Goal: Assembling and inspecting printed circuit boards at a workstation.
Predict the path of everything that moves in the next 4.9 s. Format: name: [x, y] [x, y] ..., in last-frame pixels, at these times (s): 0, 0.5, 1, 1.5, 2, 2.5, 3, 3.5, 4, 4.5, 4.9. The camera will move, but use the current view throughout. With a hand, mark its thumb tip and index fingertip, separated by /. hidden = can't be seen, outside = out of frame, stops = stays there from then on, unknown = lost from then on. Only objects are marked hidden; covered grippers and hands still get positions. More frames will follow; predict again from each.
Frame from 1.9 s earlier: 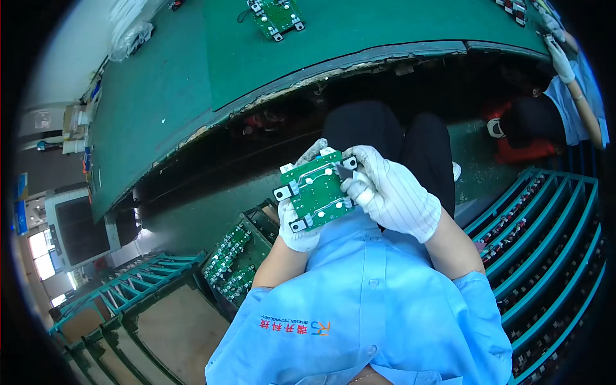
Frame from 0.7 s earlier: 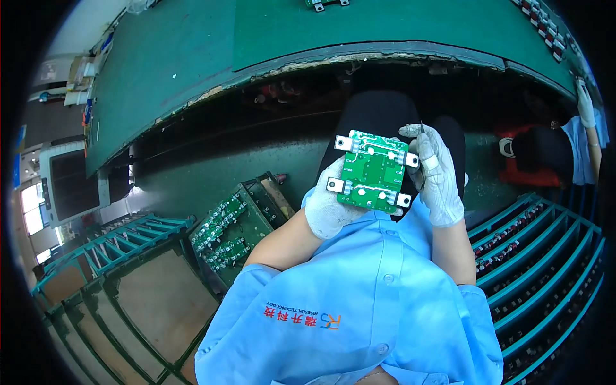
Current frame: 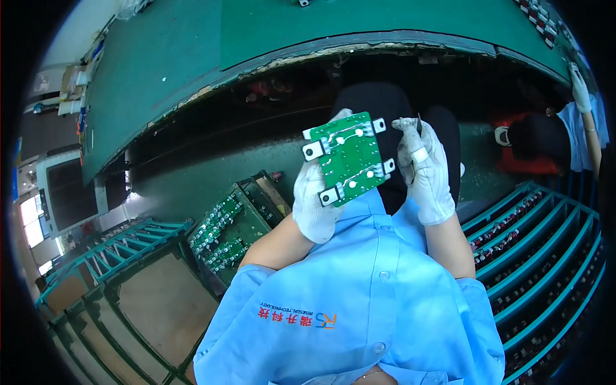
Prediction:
green circuit board with four metal tabs: [348, 159] [345, 166] [344, 160] [421, 162] [430, 133] [420, 141] [418, 139] [321, 5] outside outside outside
small metal scraper blade: [419, 125] [409, 133] [406, 125] [457, 138] [465, 140] [474, 156] [465, 152] [424, 122] [429, 140] [415, 139] hidden
left hand: [319, 141]/[344, 113] [320, 156]/[338, 123] [323, 142]/[342, 113] [372, 138]/[381, 116] [371, 133]/[374, 107] [331, 117]/[339, 93] [378, 146]/[383, 118] [294, 5]/outside outside [318, 12]/[291, 13] [308, 1]/[284, 6]
right hand: [409, 128]/[396, 127] [397, 134]/[388, 134] [396, 128]/[388, 131] [443, 144]/[415, 126] [447, 135]/[442, 136] [452, 147]/[449, 149] [446, 148]/[445, 150] [407, 128]/[405, 108] [416, 143]/[413, 132] [405, 139]/[399, 134] [390, 132]/[386, 129]

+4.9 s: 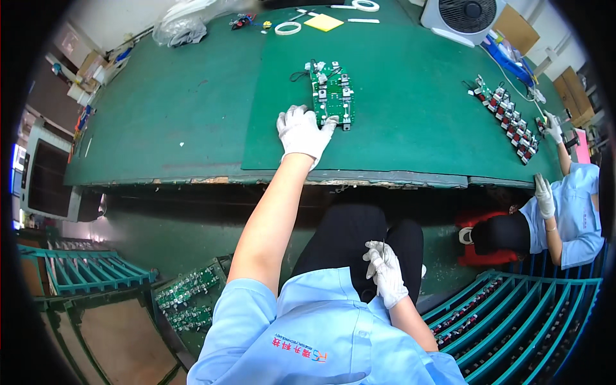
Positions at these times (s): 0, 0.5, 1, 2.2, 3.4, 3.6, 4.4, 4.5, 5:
left hand: [334, 122]/[311, 117] [324, 103]/[306, 98] [486, 273]/[518, 256] [450, 315]/[485, 304] [418, 170]/[425, 154] [396, 159]/[396, 140] [395, 158]/[394, 144] [396, 158]/[394, 144] [390, 152]/[389, 140]
right hand: [374, 250]/[370, 246] [471, 279]/[473, 274] unknown

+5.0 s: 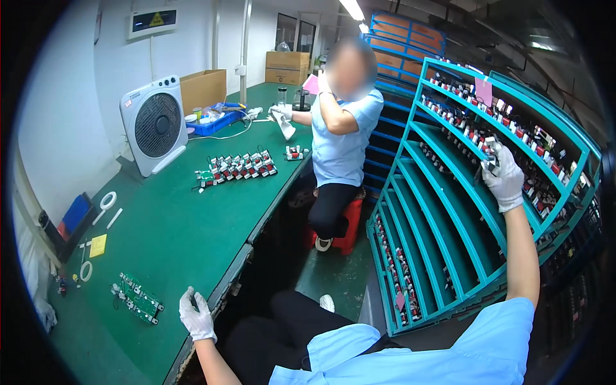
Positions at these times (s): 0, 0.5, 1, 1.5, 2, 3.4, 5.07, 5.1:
green circuit board with four metal tabs: [492, 157] [313, 261] [289, 315] [296, 317] [297, 329] [277, 342] [286, 344] [284, 344]
small metal scraper blade: hidden hidden hidden [306, 321] [307, 302] [326, 294] [304, 306] [303, 306]
left hand: [196, 295]/[189, 290] [262, 316]/[251, 301] [304, 341]/[275, 322] [309, 341]/[283, 319] [310, 349]/[266, 325] [249, 350]/[266, 328] [260, 351]/[275, 330] [260, 349]/[275, 328]
right hand: [487, 162]/[495, 142] [332, 245]/[310, 241] [287, 326]/[282, 305] [291, 327]/[293, 308] [299, 315]/[289, 320] [307, 303]/[298, 298] [294, 319]/[288, 317] [293, 318]/[287, 316]

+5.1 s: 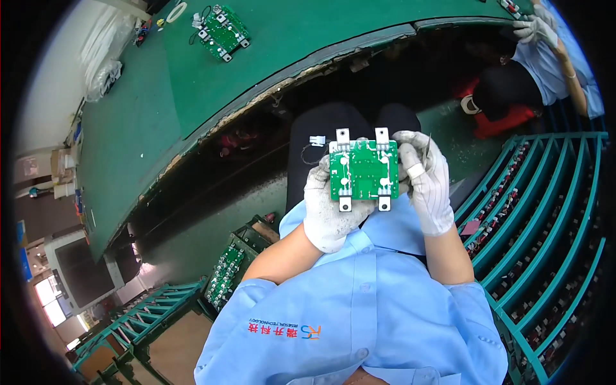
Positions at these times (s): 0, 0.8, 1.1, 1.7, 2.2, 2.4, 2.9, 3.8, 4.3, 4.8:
green circuit board with four metal tabs: [364, 169] [332, 165] [330, 164] [348, 178] [354, 191] [355, 194] [359, 204] [359, 204] [358, 205] [346, 165]
small metal scraper blade: [428, 146] [364, 190] [363, 184] [390, 159] [380, 170] [381, 169] [365, 184] [367, 176] [361, 165] [420, 147]
left hand: [329, 153]/[372, 140] [283, 159]/[342, 133] [282, 160]/[338, 133] [296, 150]/[346, 145] [302, 152]/[360, 163] [300, 153]/[369, 166] [319, 153]/[377, 165] [323, 148]/[375, 171] [319, 149]/[372, 168] [297, 140]/[357, 138]
right hand: [404, 148]/[398, 139] [362, 204]/[369, 183] [359, 200]/[364, 185] [398, 171]/[396, 133] [387, 182]/[391, 163] [390, 180]/[392, 170] [378, 191]/[378, 171] [376, 186]/[382, 171] [373, 174]/[376, 164] [407, 148]/[409, 148]

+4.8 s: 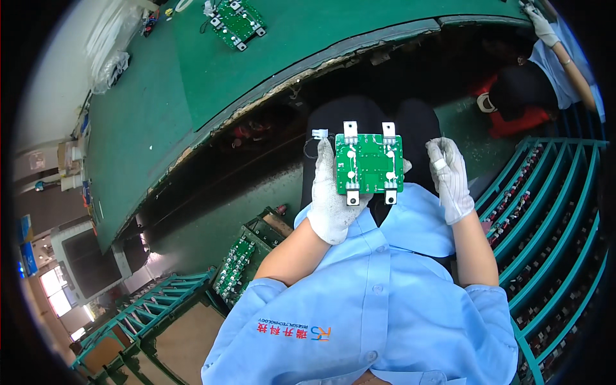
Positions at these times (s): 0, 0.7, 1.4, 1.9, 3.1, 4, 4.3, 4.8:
green circuit board with four metal tabs: [369, 164] [344, 148] [337, 155] [334, 157] [336, 146] [343, 149] [359, 154] [365, 155]
small metal scraper blade: [442, 147] [368, 195] [352, 202] [348, 201] [368, 181] [388, 173] [415, 155] [421, 154]
left hand: [319, 136]/[380, 135] [286, 156]/[344, 115] [286, 171]/[338, 129] [288, 166]/[339, 124] [282, 151]/[334, 117] [286, 155]/[347, 118] [285, 155]/[365, 125] [306, 142]/[373, 126]
right hand: [429, 147]/[430, 147] [376, 208]/[373, 198] [358, 220]/[359, 185] [354, 218]/[356, 186] [375, 202]/[374, 187] [394, 189]/[393, 175] [413, 173]/[405, 163] [420, 169]/[412, 158]

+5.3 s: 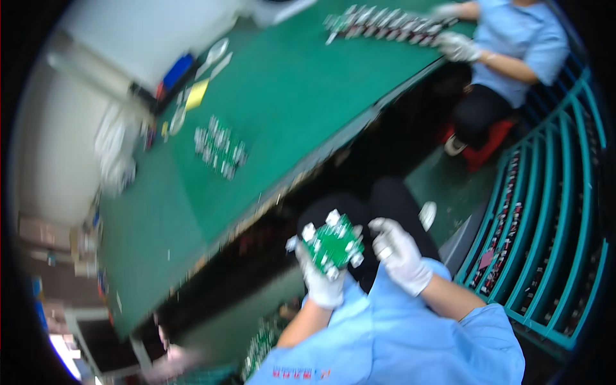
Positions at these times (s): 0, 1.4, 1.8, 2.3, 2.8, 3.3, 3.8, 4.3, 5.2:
green circuit board with four metal tabs: [332, 244] [242, 185] [243, 190] [242, 186] [245, 192] [247, 192] [307, 213] [346, 214] [317, 234]
small metal scraper blade: hidden hidden [558, 200] [572, 208] [584, 215] hidden hidden hidden [347, 231]
left hand: [294, 242]/[334, 221] [222, 190]/[233, 171] [220, 192]/[232, 173] [224, 192]/[231, 174] [229, 190]/[233, 174] [232, 194]/[231, 180] [283, 230]/[301, 201] [321, 252]/[337, 214] [291, 255]/[313, 239]
right hand: [376, 243]/[375, 226] [503, 181]/[538, 158] [540, 167]/[585, 150] [559, 141]/[573, 112] [576, 155]/[580, 127] [406, 198]/[400, 180] [327, 246]/[323, 226] [378, 230]/[374, 212] [357, 243]/[353, 220]

